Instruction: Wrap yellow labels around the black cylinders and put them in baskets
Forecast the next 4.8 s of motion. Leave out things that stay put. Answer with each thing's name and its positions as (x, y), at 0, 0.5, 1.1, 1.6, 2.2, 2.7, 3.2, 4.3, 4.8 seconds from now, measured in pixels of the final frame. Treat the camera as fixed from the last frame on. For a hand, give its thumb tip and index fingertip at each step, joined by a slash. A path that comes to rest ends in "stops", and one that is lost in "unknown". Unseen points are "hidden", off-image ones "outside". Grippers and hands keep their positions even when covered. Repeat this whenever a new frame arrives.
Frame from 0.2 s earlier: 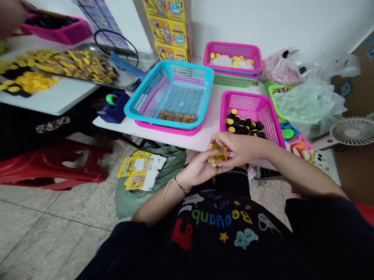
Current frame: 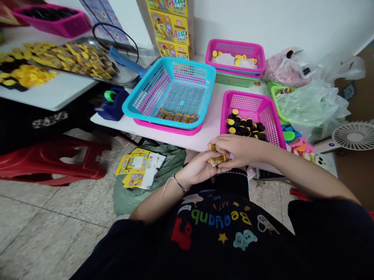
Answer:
stack of yellow labels: (218, 155) (217, 154) (208, 150) (206, 148) (219, 126) (218, 122) (217, 119) (218, 117) (225, 117)
pink basket of black cylinders: (251, 123) (251, 123) (251, 123) (252, 122) (249, 112) (250, 103) stops
black cylinder with yellow cap: hidden hidden hidden hidden hidden hidden hidden (262, 109) (249, 117)
left hand: (222, 155)/(225, 152) (223, 152)/(222, 148) (222, 156)/(216, 146) (202, 151)/(200, 145) (214, 126)/(216, 126) (217, 125)/(220, 121) (216, 126)/(218, 124) (215, 125)/(219, 122) (222, 136)/(225, 135)
right hand: (219, 166)/(224, 157) (217, 163)/(207, 154) (213, 154)/(211, 156) (228, 162)/(222, 148) (253, 141)/(246, 134) (251, 123)/(247, 121) (251, 126)/(248, 120) (257, 112)/(260, 104) (242, 115)/(243, 110)

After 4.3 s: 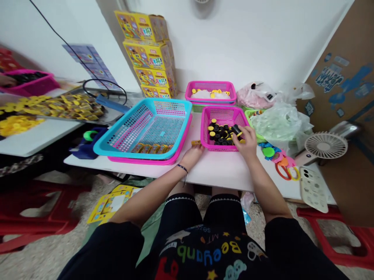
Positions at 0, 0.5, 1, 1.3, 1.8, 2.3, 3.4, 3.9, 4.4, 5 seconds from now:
black cylinder with yellow cap: (237, 131) (228, 140) (239, 128) (233, 129) (229, 132) (223, 136) (223, 137) (219, 142) (222, 143) (191, 165)
yellow label sleeve: hidden (206, 163) (219, 128) (220, 134) (220, 133) (219, 136) (221, 139) (218, 144) (221, 146) (191, 168)
left hand: (198, 150)/(203, 147) (204, 161)/(207, 160) (220, 130)/(220, 125) (218, 132)/(218, 133) (218, 129)/(219, 135) (226, 141)/(226, 127) (229, 144)/(224, 125) (228, 149)/(230, 131) (231, 148)/(228, 129) (193, 171)/(192, 165)
right hand: (233, 134)/(235, 127) (220, 138)/(221, 134) (240, 126)/(243, 122) (235, 131)/(236, 123) (231, 134)/(232, 126) (229, 138)/(227, 131) (220, 147)/(221, 135) (219, 150)/(217, 141) (218, 150)/(217, 143) (226, 140)/(226, 131)

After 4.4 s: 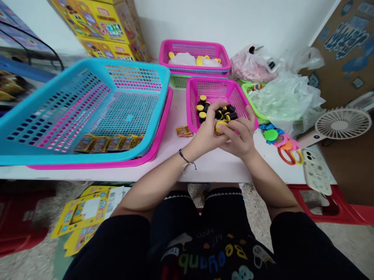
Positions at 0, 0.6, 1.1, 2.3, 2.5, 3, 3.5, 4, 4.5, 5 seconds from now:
black cylinder with yellow cap: (221, 128) (176, 168) (59, 138) (68, 143) stops
yellow label sleeve: (220, 131) (176, 174) (61, 141) (68, 143) stops
black cylinder with yellow cap: hidden hidden hidden hidden (229, 115) (241, 110) (238, 112) (245, 108) (237, 111) (233, 114)
left hand: (232, 133)/(229, 106) (182, 176)/(179, 168) (86, 133)/(62, 132) unknown
right hand: (213, 136)/(212, 127) (224, 123)/(223, 110) (225, 120)/(223, 117) (230, 119)/(230, 112) (231, 120)/(226, 113) (236, 112)/(239, 103) (232, 115)/(235, 105) (238, 110)/(242, 98) (240, 112)/(240, 104) (237, 114)/(235, 108)

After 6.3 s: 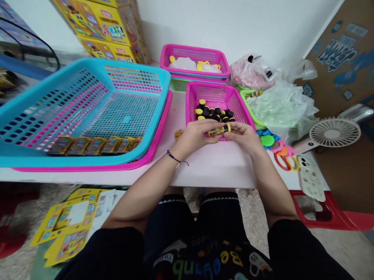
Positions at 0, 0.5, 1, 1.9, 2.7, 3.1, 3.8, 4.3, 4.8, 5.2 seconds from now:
black cylinder with yellow cap: (222, 129) (223, 129) (220, 123) (215, 135) (215, 144) (216, 140) (139, 128) (143, 128) (143, 134) (143, 134)
yellow label sleeve: (216, 131) (219, 132) (216, 126) (214, 138) hidden hidden (139, 130) (144, 129) (143, 134) (143, 134)
left hand: (221, 135)/(225, 126) (219, 135)/(224, 127) (225, 132)/(206, 95) (223, 138)/(219, 113) (229, 153)/(231, 121) (228, 150)/(229, 123) (147, 122)/(142, 120) (150, 129)/(148, 126) (188, 155)/(194, 148) (187, 143)/(191, 138)
right hand: (225, 134)/(224, 125) (224, 136)/(224, 123) (216, 140)/(224, 120) (212, 147)/(213, 131) (210, 160)/(213, 152) (212, 150)/(213, 145) (218, 140)/(214, 137) (237, 121)/(232, 121) (222, 126)/(220, 122) (225, 134)/(231, 132)

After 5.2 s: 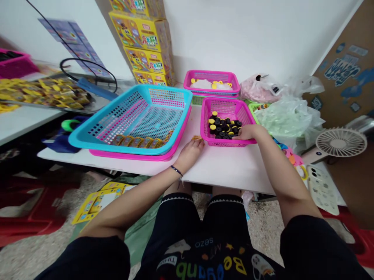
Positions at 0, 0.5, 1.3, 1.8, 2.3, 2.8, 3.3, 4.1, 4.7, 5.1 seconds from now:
black cylinder with yellow cap: hidden (241, 127) (240, 126) (237, 130) (246, 125) (237, 132) (231, 132) (233, 131) (228, 140) (230, 138)
yellow label sleeve: hidden (201, 151) (205, 159) (225, 127) (229, 131) (228, 133) (227, 134) (229, 133) (228, 146) (231, 144)
yellow label sleeve: hidden (201, 153) (206, 160) stops
left hand: (199, 147)/(203, 143) (204, 166)/(204, 156) (204, 159)/(209, 157) (226, 128)/(227, 117) (224, 133)/(226, 115) (226, 133)/(229, 113) (232, 140)/(233, 118) unknown
right hand: (233, 141)/(239, 140) (238, 132)/(242, 122) (238, 133)/(242, 120) (239, 133)/(239, 125) (248, 128)/(248, 120) (241, 135)/(240, 126) (237, 135)/(235, 129) (239, 134)/(235, 127) (227, 149)/(226, 135) (229, 149)/(228, 135)

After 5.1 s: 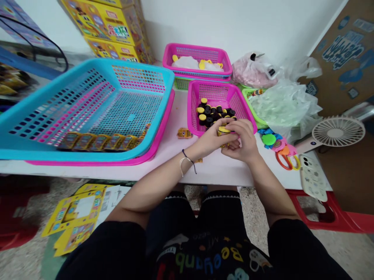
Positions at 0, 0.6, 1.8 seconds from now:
black cylinder with yellow cap: (224, 131) (223, 136) (129, 123)
yellow label sleeve: (226, 138) hidden (130, 125)
left hand: (236, 136)/(232, 120) (235, 148)/(232, 122) (143, 119)/(136, 119)
right hand: (223, 144)/(222, 128) (219, 146)/(219, 136) (233, 129)/(227, 132)

